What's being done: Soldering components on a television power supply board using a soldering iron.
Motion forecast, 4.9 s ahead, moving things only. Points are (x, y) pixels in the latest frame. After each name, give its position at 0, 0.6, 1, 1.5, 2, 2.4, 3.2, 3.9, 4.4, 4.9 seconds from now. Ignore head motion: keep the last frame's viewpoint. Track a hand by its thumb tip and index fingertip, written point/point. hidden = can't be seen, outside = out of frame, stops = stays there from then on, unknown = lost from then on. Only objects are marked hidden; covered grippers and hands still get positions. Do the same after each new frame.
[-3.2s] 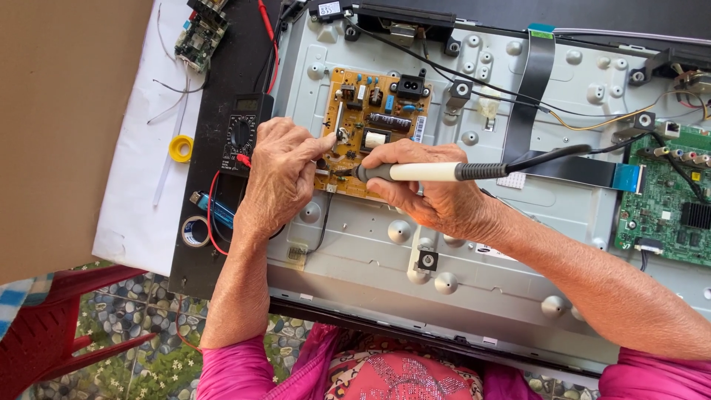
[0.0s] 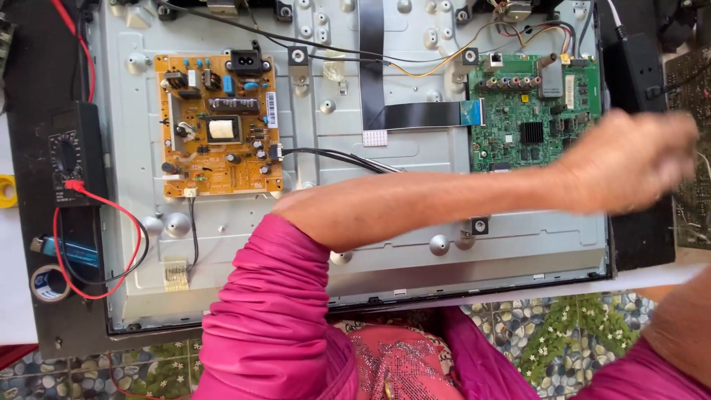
white and grey soldering iron: hidden hidden (382, 73) (368, 27) (358, 22) (355, 26) (358, 41) (358, 47) stops
left hand: (681, 161)/(685, 162) (380, 171)/(365, 174) (243, 136)/(222, 97) (186, 99)/(161, 62) (181, 103)/(163, 69) (182, 105)/(165, 70) (179, 104)/(164, 68) (177, 99)/(169, 67) stops

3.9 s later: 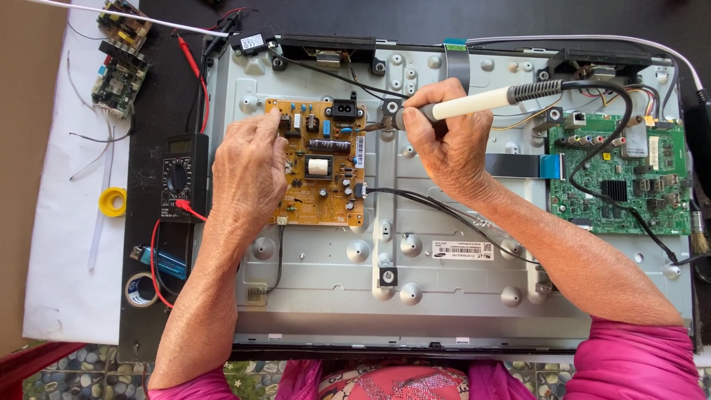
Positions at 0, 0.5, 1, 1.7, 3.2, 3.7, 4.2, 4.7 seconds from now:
white and grey soldering iron: (460, 106) (459, 106) (460, 105) (457, 105) (428, 125) (415, 164) (413, 166) (438, 121)
right hand: (409, 105)/(412, 108) (408, 107)/(411, 110) (407, 106)/(410, 109) (405, 106)/(408, 111) (375, 124)/(376, 118) (367, 133)/(368, 121) (367, 133)/(368, 121) (383, 120)/(385, 116)

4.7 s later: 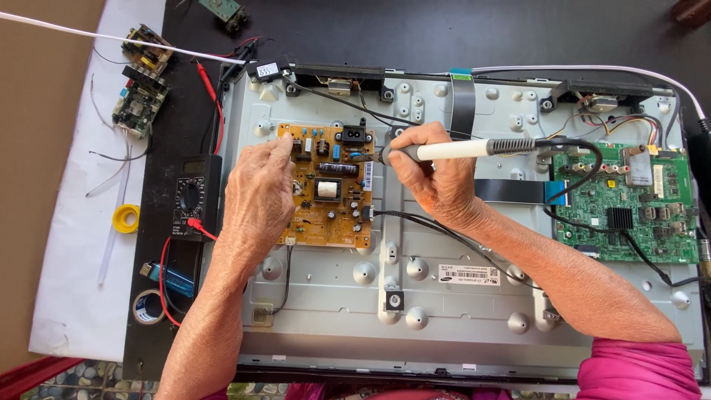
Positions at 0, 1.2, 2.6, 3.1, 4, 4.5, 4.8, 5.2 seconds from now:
white and grey soldering iron: (444, 150) (450, 132) (475, 150) (473, 150) (468, 151) stops
left hand: (288, 161)/(292, 137) (280, 159)/(283, 152) stops
right hand: (391, 148)/(393, 144) (401, 137)/(402, 137) (419, 158)/(419, 164) (419, 158)/(420, 163) (416, 157)/(416, 164) stops

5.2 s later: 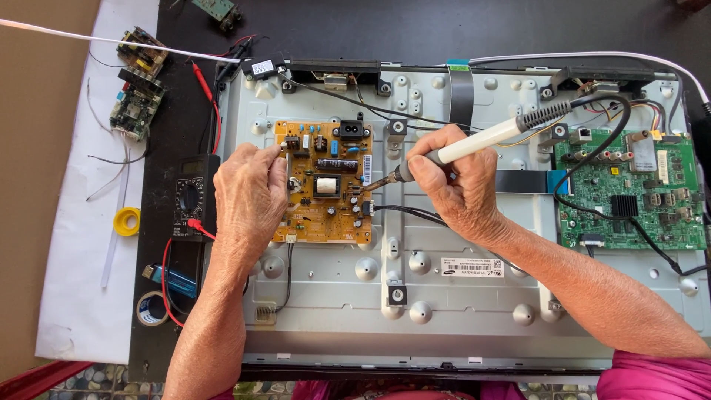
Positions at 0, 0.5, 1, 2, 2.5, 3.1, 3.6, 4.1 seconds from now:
right hand: (414, 153)/(413, 158) (414, 153)/(413, 159) (415, 154)/(414, 159) (411, 159)/(409, 160) (412, 158)/(411, 162) (408, 163)/(405, 166) stops

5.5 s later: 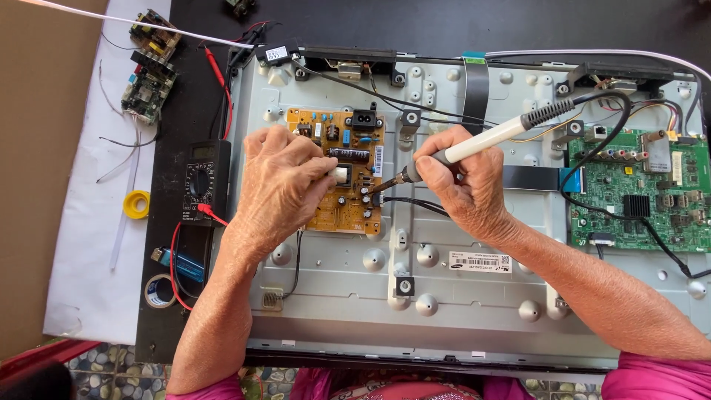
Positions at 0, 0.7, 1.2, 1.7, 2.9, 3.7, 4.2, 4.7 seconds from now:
white and grey soldering iron: (472, 144) (473, 147) (472, 146) (473, 145) (481, 135) (441, 142) stops
right hand: (422, 155)/(419, 158) (421, 156)/(417, 156) (421, 155)/(417, 158) (420, 157)/(417, 159) (423, 144)/(420, 144) (392, 151)/(394, 151) (398, 150)/(398, 152) (398, 149)/(399, 153)

